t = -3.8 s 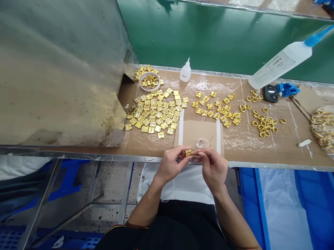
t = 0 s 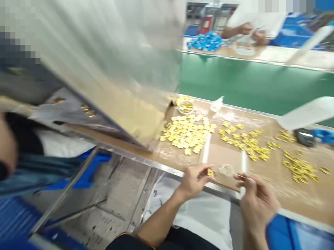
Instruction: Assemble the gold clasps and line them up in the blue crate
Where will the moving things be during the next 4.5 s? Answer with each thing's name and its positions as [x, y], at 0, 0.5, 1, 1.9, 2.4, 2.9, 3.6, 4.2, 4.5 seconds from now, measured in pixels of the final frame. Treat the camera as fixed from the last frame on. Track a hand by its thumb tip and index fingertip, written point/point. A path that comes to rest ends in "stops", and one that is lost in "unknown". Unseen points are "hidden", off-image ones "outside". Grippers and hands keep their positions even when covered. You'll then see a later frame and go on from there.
gold square clasp plate: [210, 172] [209, 177] [144, 203] [100, 199] [76, 197] [120, 211] [230, 215] [227, 191] [227, 194]
gold ring piece: hidden hidden hidden hidden hidden outside [272, 243] [242, 194] [249, 196]
left hand: [216, 176]/[216, 167] [215, 183]/[211, 174] [140, 214]/[149, 192] unknown
right hand: [247, 176]/[243, 176] [236, 173]/[239, 164] [183, 209]/[176, 202] unknown

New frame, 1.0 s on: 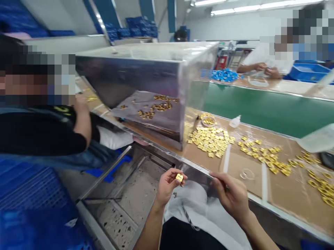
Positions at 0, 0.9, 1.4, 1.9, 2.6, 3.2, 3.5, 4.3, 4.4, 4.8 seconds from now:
gold square clasp plate: [180, 178] [149, 169] [135, 165] [176, 166] [247, 181] [244, 172] stops
gold ring piece: hidden hidden hidden [204, 204] [274, 189] [255, 172] [260, 172] [249, 171] [247, 170] [246, 171]

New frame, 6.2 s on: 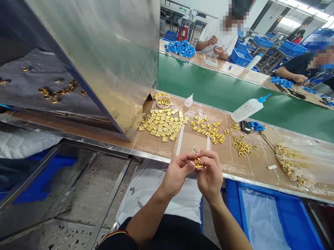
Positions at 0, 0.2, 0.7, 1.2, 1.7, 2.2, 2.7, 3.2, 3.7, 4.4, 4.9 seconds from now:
gold square clasp plate: [198, 165] [197, 164] [179, 154] [178, 159] [176, 164] [170, 158] [172, 149] [173, 154] [175, 156] [170, 157] [171, 157]
gold ring piece: [197, 161] [196, 161] [183, 154] [181, 159] [178, 163] [174, 157] [175, 149] [176, 153] [178, 155] [173, 157] [174, 157]
left hand: [196, 164]/[199, 158] [198, 167]/[195, 160] [178, 148]/[182, 157] [181, 145]/[182, 158] [179, 151]/[182, 157] [175, 144]/[176, 154] [176, 143]/[175, 149] [178, 145]/[179, 157] [181, 146]/[181, 154] [176, 148]/[174, 151] [176, 149]/[174, 152]
right hand: [199, 163]/[194, 164] [199, 163]/[195, 162] [191, 158]/[188, 152] [183, 155]/[181, 158] [180, 160]/[176, 165] [178, 160]/[175, 161] [178, 151]/[176, 155] [179, 153]/[177, 157] [180, 153]/[179, 158] [178, 158]/[176, 162] [178, 157]/[176, 163]

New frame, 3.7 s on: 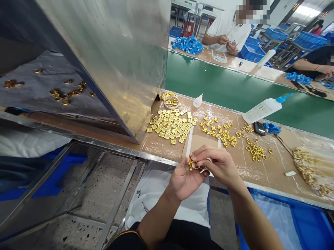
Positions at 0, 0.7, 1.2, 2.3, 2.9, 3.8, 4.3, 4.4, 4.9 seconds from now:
gold square clasp plate: [190, 165] [185, 165] [186, 165] [195, 168] [236, 152] [235, 147] stops
gold square clasp plate: [174, 142] [174, 142] [174, 142] [174, 142] [174, 142] [179, 155] [197, 157] stops
gold ring piece: [194, 165] [189, 165] [189, 165] [199, 168] [239, 153] [235, 146] stops
left hand: [194, 152]/[194, 160] [188, 153]/[187, 157] [187, 153]/[187, 157] [200, 157]/[198, 164] [174, 146]/[176, 144] [183, 156]/[184, 155] [202, 158]/[201, 155] [199, 157]/[199, 153] [200, 160]/[197, 156]
right hand: [195, 161]/[194, 166] [193, 167]/[192, 171] [193, 165]/[191, 171] [197, 177]/[191, 162] [232, 150]/[234, 153] [213, 157]/[209, 157] [213, 152]/[208, 154] [214, 153]/[209, 154] [217, 150]/[213, 152]

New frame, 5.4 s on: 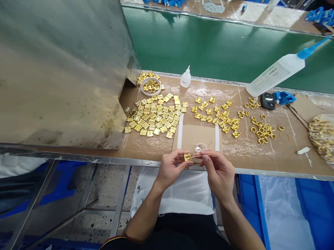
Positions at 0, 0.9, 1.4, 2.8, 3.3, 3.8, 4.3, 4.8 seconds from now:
thin glue applicator stick: [197, 156] [193, 157] [193, 157] [205, 146] [208, 148] [194, 157] stops
right hand: [203, 156]/[198, 156] [197, 156]/[192, 156] [197, 156]/[192, 155] [209, 146]/[202, 146] [216, 147]/[210, 148] [199, 156]/[193, 157] stops

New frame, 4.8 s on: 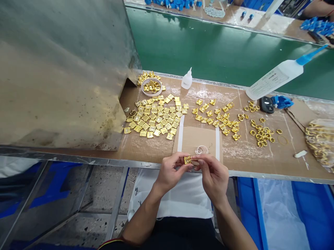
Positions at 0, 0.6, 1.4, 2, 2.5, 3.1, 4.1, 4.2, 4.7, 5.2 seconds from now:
gold square clasp plate: [187, 160] [188, 160] [188, 160] [186, 159] [185, 163] [168, 176] outside outside outside [184, 198]
gold ring piece: hidden hidden hidden hidden hidden hidden hidden outside hidden [208, 195]
thin glue applicator stick: [195, 160] [195, 160] [195, 161] [198, 159] [204, 150] hidden hidden hidden hidden hidden
left hand: [192, 164]/[191, 158] [193, 164]/[191, 158] [192, 165]/[192, 159] [190, 163]/[190, 156] [190, 169]/[188, 160] [173, 185]/[173, 169] outside/[39, 238] outside/[25, 245] unknown
right hand: [200, 159]/[194, 159] [201, 160]/[194, 161] [199, 161]/[193, 161] [206, 158]/[202, 157] [208, 153]/[202, 151] [223, 170]/[226, 159] unknown

